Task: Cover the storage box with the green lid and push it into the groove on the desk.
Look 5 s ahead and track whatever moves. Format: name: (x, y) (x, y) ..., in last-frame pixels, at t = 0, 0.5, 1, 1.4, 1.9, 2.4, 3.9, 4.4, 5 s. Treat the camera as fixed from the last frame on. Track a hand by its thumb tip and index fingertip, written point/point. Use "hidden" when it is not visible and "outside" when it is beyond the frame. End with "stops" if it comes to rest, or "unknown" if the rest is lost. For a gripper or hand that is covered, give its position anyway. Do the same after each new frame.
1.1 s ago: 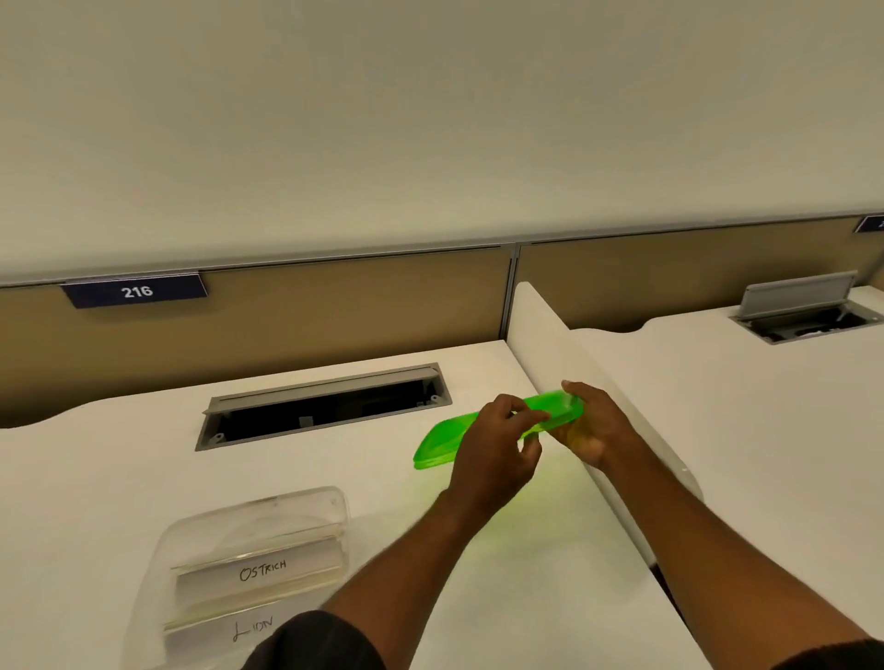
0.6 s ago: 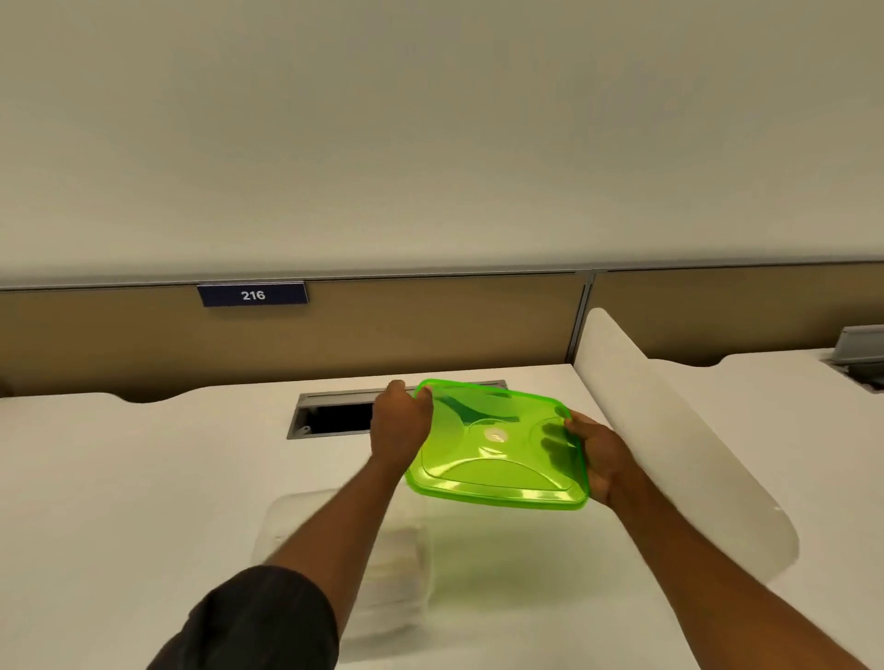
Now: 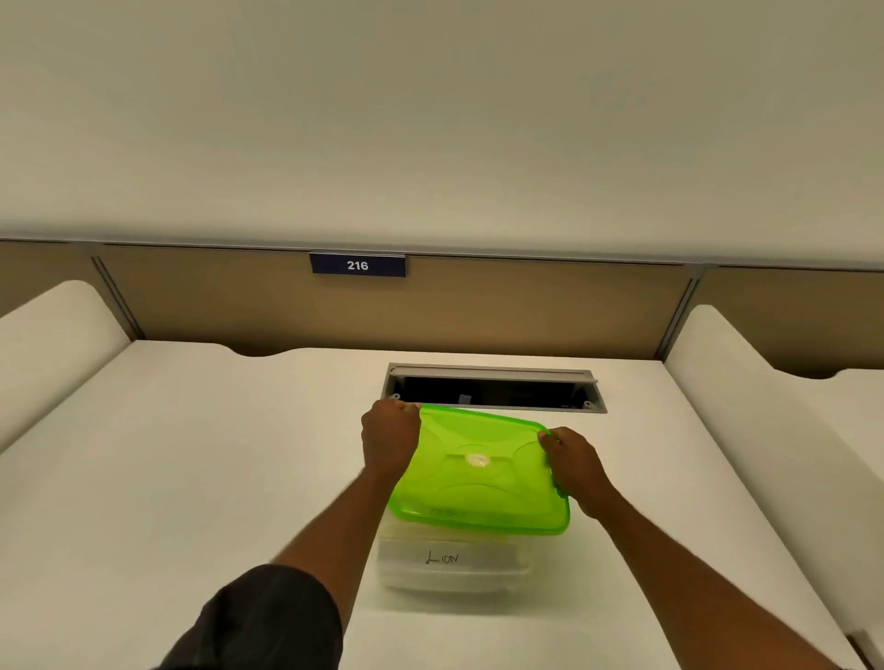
green plastic lid: (479, 470) (459, 507) (457, 508) (454, 513) (453, 514) (453, 516) (463, 491) stops
clear plastic storage box: (459, 541) (459, 541) (459, 541) (459, 541) (459, 541) (459, 541) (462, 526) (460, 526) (464, 518)
left hand: (414, 403)/(410, 424) (393, 440)/(381, 458) (397, 443)/(387, 462) (395, 455)/(386, 467) (385, 455)/(373, 486) (381, 457)/(375, 494) (377, 467)/(382, 498) (369, 476)/(373, 503) (399, 437)/(376, 475)
right hand: (544, 432)/(546, 451) (519, 462)/(529, 481) (519, 464)/(527, 486) (521, 471)/(521, 478) (523, 473)/(516, 486) (525, 478)/(518, 497) (542, 480)/(544, 499) (540, 478)/(544, 499) (540, 440)/(553, 469)

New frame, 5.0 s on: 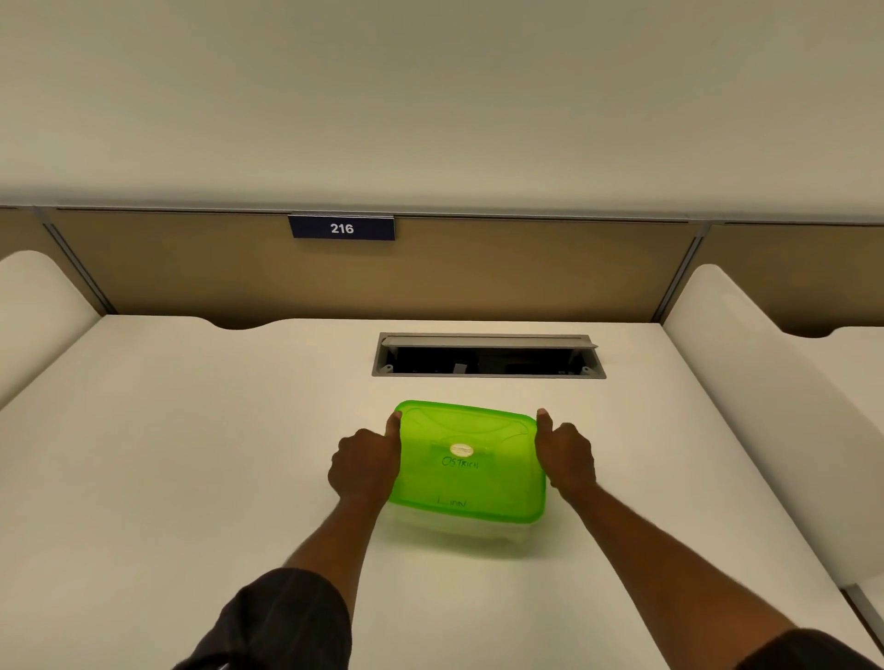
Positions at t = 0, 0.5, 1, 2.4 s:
green plastic lid: (467, 461) (467, 466) (468, 467) (503, 378)
clear plastic storage box: (466, 493) (466, 494) (467, 494) (502, 406)
left hand: (395, 412)/(372, 452) (422, 389)/(401, 412) (421, 389)/(400, 416) (428, 362)/(436, 363)
right hand: (542, 411)/(555, 439) (532, 412)/(534, 426) (535, 415)/(530, 421) (563, 351)/(564, 371)

